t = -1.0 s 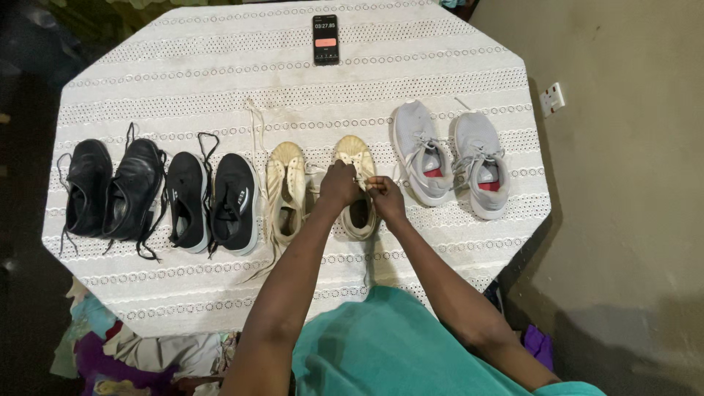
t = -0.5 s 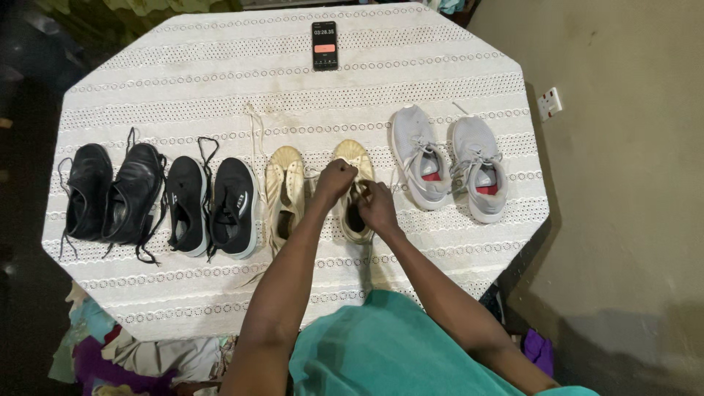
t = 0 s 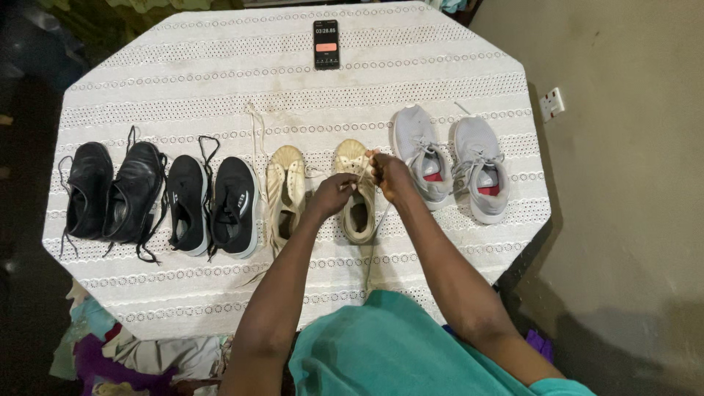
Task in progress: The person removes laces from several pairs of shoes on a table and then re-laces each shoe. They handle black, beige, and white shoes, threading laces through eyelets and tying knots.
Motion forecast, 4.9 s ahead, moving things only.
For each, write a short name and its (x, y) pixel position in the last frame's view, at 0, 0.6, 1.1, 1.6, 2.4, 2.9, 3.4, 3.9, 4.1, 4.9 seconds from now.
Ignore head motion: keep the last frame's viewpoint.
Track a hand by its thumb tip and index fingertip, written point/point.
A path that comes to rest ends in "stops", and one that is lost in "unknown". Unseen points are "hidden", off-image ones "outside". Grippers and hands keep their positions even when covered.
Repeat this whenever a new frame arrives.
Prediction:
beige shoelace: (366, 173) (361, 167) (365, 166) (375, 189) (368, 181) (348, 174) (353, 171) (354, 164) (355, 162) (340, 163)
left hand: (352, 186)/(357, 178) (357, 154)/(362, 153) (357, 161)/(359, 156) (376, 203)/(378, 198) (362, 184)/(354, 168) (345, 172)/(340, 171) (352, 177)/(351, 174) (350, 174)/(356, 164) (347, 168)/(350, 167) (324, 165)/(330, 156)
right hand: (374, 161)/(367, 157) (365, 167)/(362, 169) (382, 161)/(379, 153) (382, 187)/(387, 175) (370, 190)/(374, 182) (356, 183)/(355, 171) (355, 165)/(354, 169) (356, 164)/(359, 167) (359, 153)/(356, 148) (354, 164)/(353, 153)

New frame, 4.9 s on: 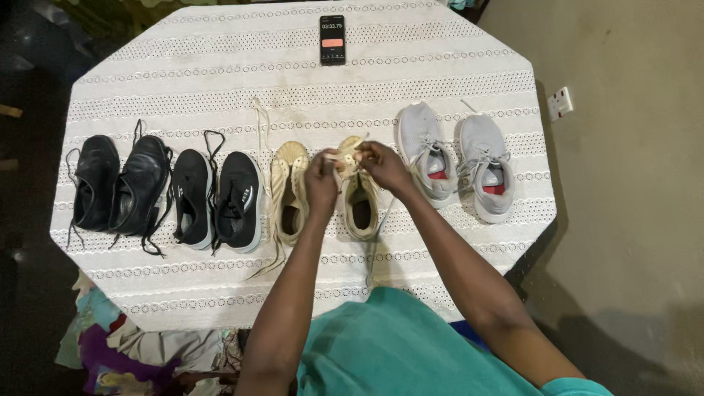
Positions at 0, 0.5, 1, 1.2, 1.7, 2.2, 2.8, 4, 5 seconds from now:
beige shoelace: (345, 161) (356, 179) (353, 178) (352, 170) (363, 175) (376, 164) (366, 157) (361, 172) (364, 168)
left hand: (329, 162)/(335, 153) (354, 197)/(340, 171) (355, 185)/(352, 174) (355, 188)/(348, 164) (361, 163)/(362, 169) (367, 181)/(369, 171) (361, 147)/(366, 144) (360, 186)/(358, 167) (354, 163)/(351, 161)
right hand: (359, 162)/(358, 150) (361, 182)/(361, 157) (358, 179)/(360, 169) (363, 168)/(367, 164) (369, 180)/(367, 172) (388, 152)/(383, 151) (368, 165)/(365, 164) (370, 194)/(369, 172) (373, 183)/(373, 170)

